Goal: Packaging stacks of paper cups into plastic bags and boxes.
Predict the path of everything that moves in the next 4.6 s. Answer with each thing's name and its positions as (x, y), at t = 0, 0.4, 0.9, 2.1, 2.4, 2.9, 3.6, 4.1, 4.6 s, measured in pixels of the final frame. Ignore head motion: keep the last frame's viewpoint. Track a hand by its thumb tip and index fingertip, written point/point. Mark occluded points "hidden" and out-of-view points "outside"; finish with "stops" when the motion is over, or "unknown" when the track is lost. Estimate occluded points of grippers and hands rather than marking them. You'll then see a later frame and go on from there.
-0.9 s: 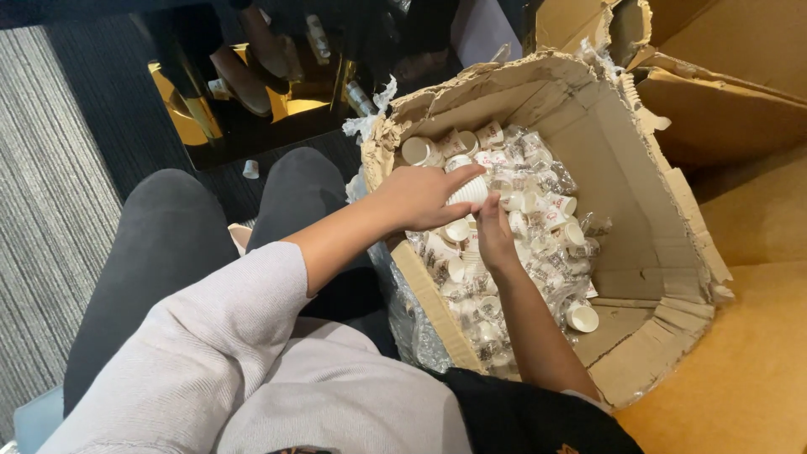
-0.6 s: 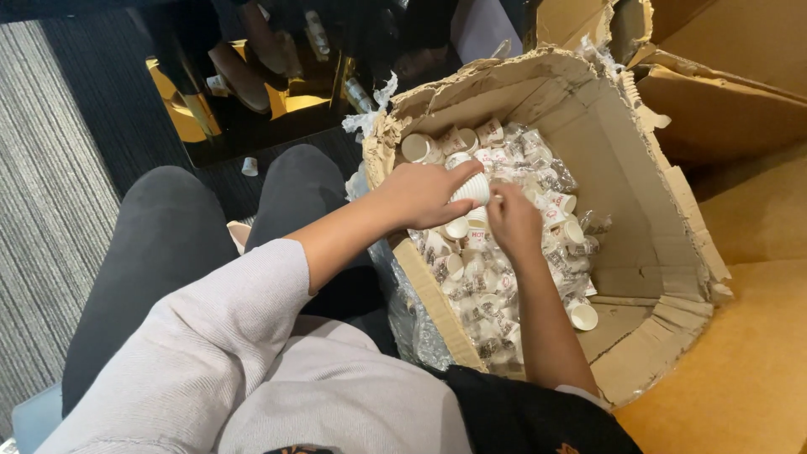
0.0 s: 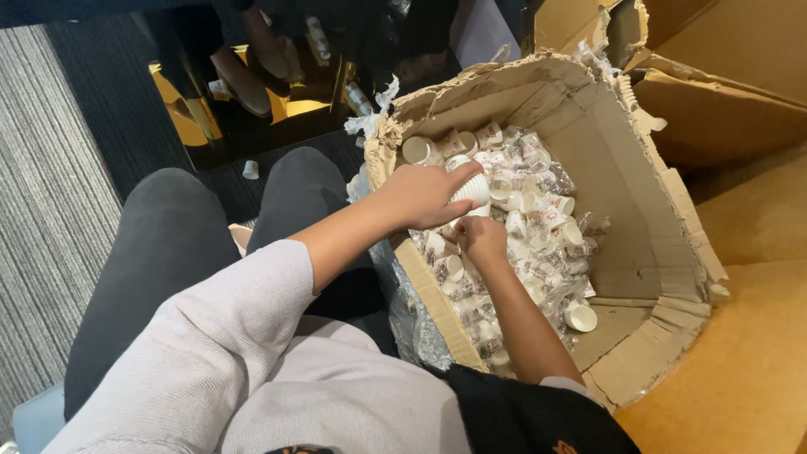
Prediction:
small printed paper cup: (464, 228) (501, 191) hidden hidden hidden hidden hidden hidden hidden
small printed paper cup: hidden hidden hidden (472, 222) (511, 177) hidden hidden hidden hidden
small printed paper cup: hidden hidden hidden hidden hidden hidden (464, 234) (523, 173) hidden
right hand: (456, 233)/(462, 232) (499, 186)/(499, 192) (496, 196)/(473, 193) (458, 222)/(472, 227) (537, 175)/(518, 180) (502, 196)/(474, 182) (459, 234)/(464, 233) (548, 171)/(528, 179) (504, 188)/(478, 188)

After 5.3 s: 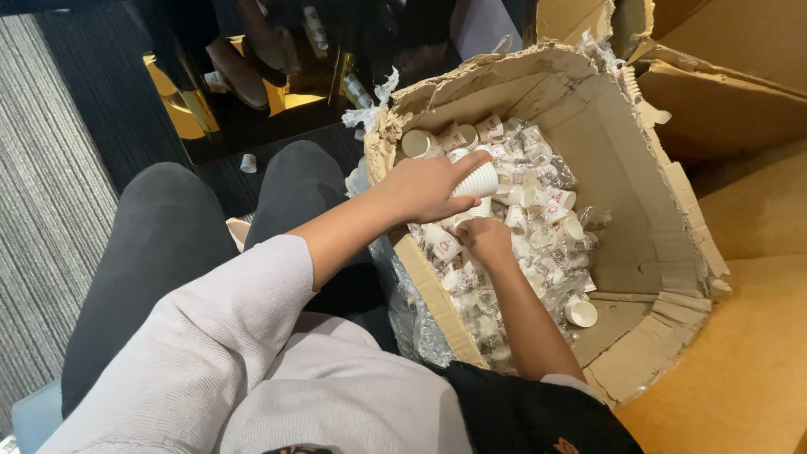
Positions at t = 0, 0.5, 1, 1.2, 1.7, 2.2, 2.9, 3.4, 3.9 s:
small printed paper cup: (462, 230) (470, 220) (501, 176) hidden hidden hidden hidden hidden hidden
small printed paper cup: hidden hidden (463, 224) (463, 224) (460, 227) (519, 173) hidden hidden hidden
small printed paper cup: (441, 242) (441, 242) (441, 242) (441, 242) (441, 242) (441, 242) (441, 242) (459, 232) (512, 173)
right hand: (458, 230)/(461, 233) (464, 227)/(475, 225) (510, 178)/(487, 179) (512, 179)/(483, 169) (452, 235)/(457, 231) (535, 171)/(519, 174) (512, 181)/(481, 171) (465, 241)/(471, 237) (528, 174)/(506, 171)

